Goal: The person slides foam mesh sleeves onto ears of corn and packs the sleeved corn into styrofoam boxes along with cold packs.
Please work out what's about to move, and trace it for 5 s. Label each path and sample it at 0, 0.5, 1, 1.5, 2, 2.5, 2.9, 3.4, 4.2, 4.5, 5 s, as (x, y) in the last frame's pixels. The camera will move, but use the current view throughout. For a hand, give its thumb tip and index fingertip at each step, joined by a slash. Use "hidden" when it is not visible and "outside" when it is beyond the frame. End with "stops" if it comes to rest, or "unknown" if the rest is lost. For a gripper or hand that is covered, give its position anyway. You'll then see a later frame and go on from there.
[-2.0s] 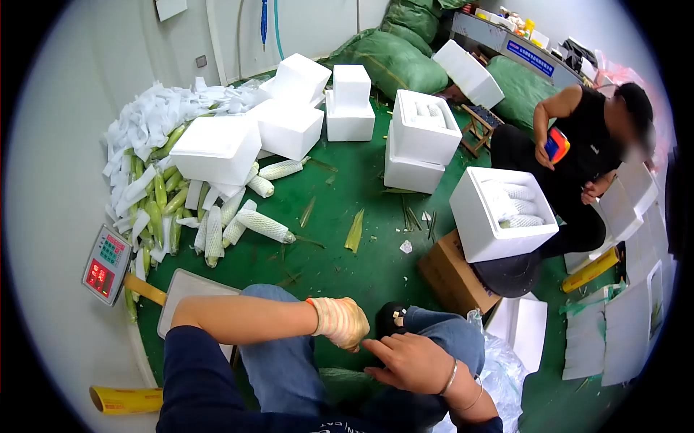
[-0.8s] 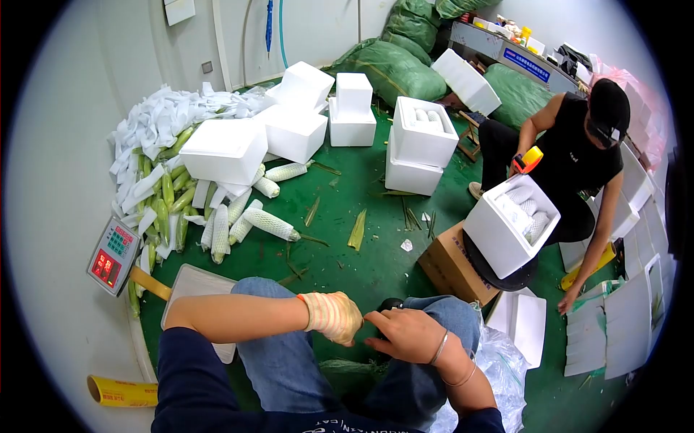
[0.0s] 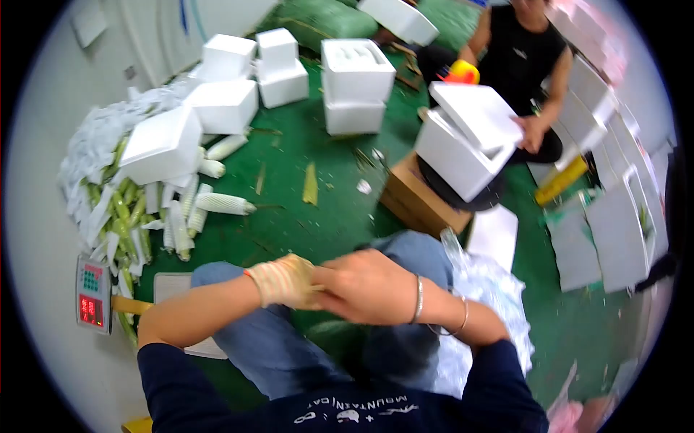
left hand: (319, 304)/(317, 293) (313, 306)/(312, 290) (312, 317)/(300, 299) (312, 317)/(292, 300) (310, 319)/(293, 301) (319, 320)/(306, 295) (325, 316)/(319, 290) (324, 305)/(323, 282) (330, 233)/(324, 234) (324, 270)/(317, 277) (327, 277)/(322, 288)
right hand: (320, 301)/(329, 293) outside (324, 210)/(356, 175) (318, 208)/(354, 173) (323, 209)/(362, 172) (353, 202)/(386, 167) (430, 245)/(465, 205) (455, 240)/(485, 215) (401, 186)/(408, 178) (407, 205)/(416, 199) (385, 214)/(393, 207)

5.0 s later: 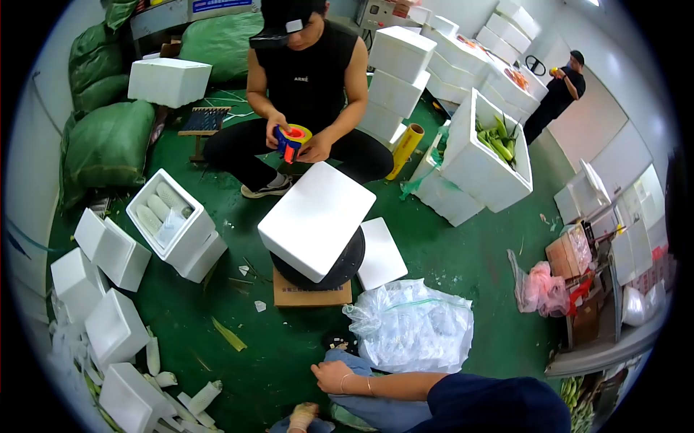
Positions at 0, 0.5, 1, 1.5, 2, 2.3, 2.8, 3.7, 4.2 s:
left hand: (318, 405)/(320, 407) (299, 374)/(298, 370) (288, 411)/(278, 405) outside/(304, 427) stops
right hand: (320, 381)/(318, 372) (309, 374)/(302, 364) (330, 414)/(325, 412) (335, 413)/(325, 410) stops

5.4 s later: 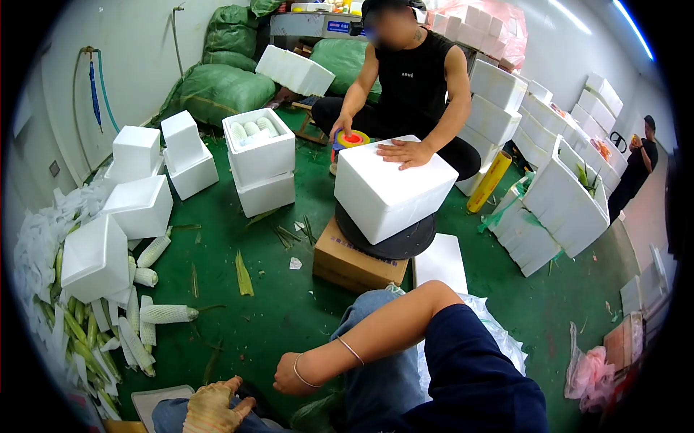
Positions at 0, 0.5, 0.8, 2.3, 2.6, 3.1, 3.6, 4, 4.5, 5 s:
right hand: (301, 389)/(290, 383) (298, 389)/(291, 383) (298, 388)/(291, 383) (234, 360)/(223, 345) (280, 380)/(274, 368) (286, 375)/(278, 366) (290, 376)/(281, 367) unknown

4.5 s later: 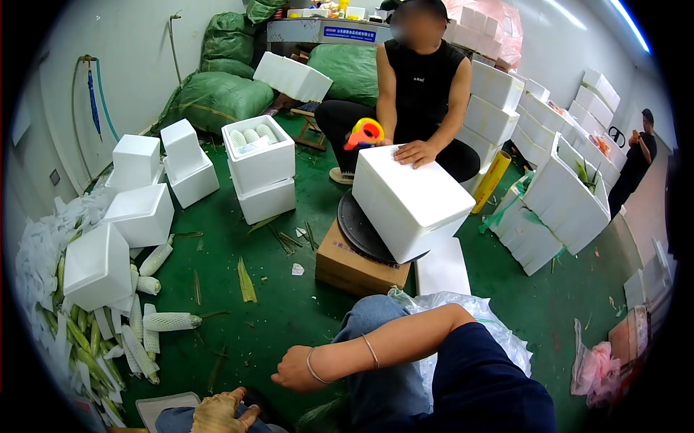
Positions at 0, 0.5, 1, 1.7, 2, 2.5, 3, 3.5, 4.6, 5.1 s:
right hand: (298, 384)/(289, 376) (298, 386)/(289, 377) (295, 381)/(285, 373) (509, 219)/(519, 213) (431, 304)/(425, 291) (285, 379)/(279, 370) (287, 388)/(284, 377) (287, 389)/(281, 378) stops

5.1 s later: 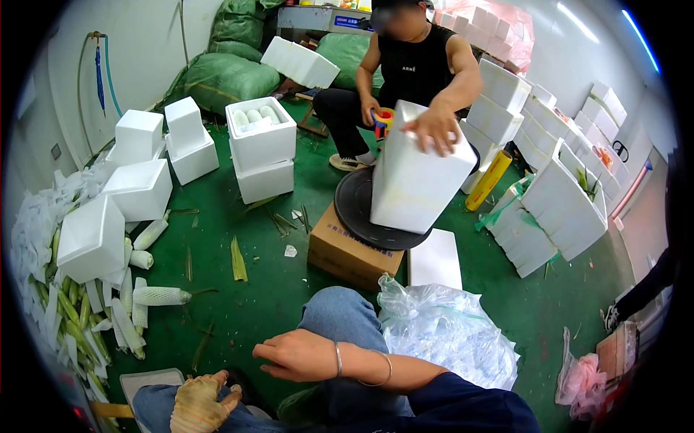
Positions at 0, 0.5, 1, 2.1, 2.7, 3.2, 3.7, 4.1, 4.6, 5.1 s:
left hand: (241, 395)/(225, 375) (242, 396)/(224, 375) (240, 395)/(224, 376) (239, 397)/(223, 377) (246, 400)/(224, 380) (241, 400)/(225, 380) (242, 399)/(232, 378) (250, 383)/(243, 361) (249, 323)/(248, 309) (265, 336)/(266, 345)
right hand: (270, 370)/(263, 356) (269, 370)/(265, 357) (270, 371)/(264, 358) (270, 373)/(264, 358) (269, 374)/(264, 359) (270, 375)/(265, 359) (273, 376)/(268, 359) (268, 380)/(264, 366) (256, 320)/(250, 312) (265, 269)/(260, 279)

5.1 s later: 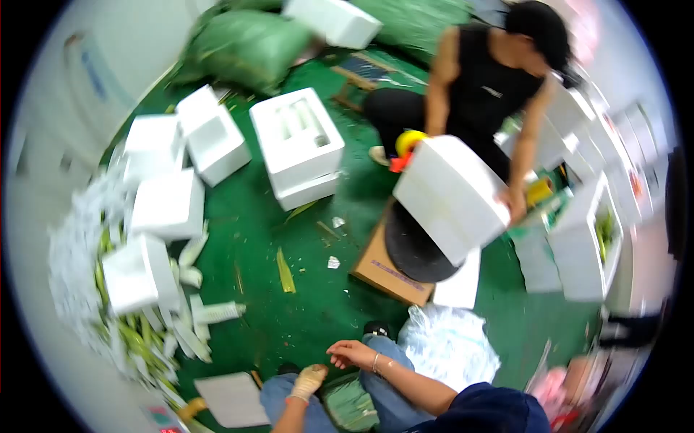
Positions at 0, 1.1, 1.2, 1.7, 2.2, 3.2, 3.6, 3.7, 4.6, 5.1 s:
left hand: (327, 374)/(326, 375) (395, 384)/(381, 384) (377, 381)/(366, 383) (389, 306)/(374, 319) (461, 283)/(446, 288) (596, 288)/(591, 290) (590, 306)/(584, 303) (597, 304)/(592, 301) (608, 320)/(605, 317) (616, 271)/(613, 273)
right hand: (333, 351)/(329, 354) (496, 413)/(492, 414) (529, 394)/(521, 397) outside outside (595, 354)/(591, 356) (600, 359)/(596, 362) (608, 356)/(604, 359) (623, 317)/(623, 313) (639, 260)/(639, 256)

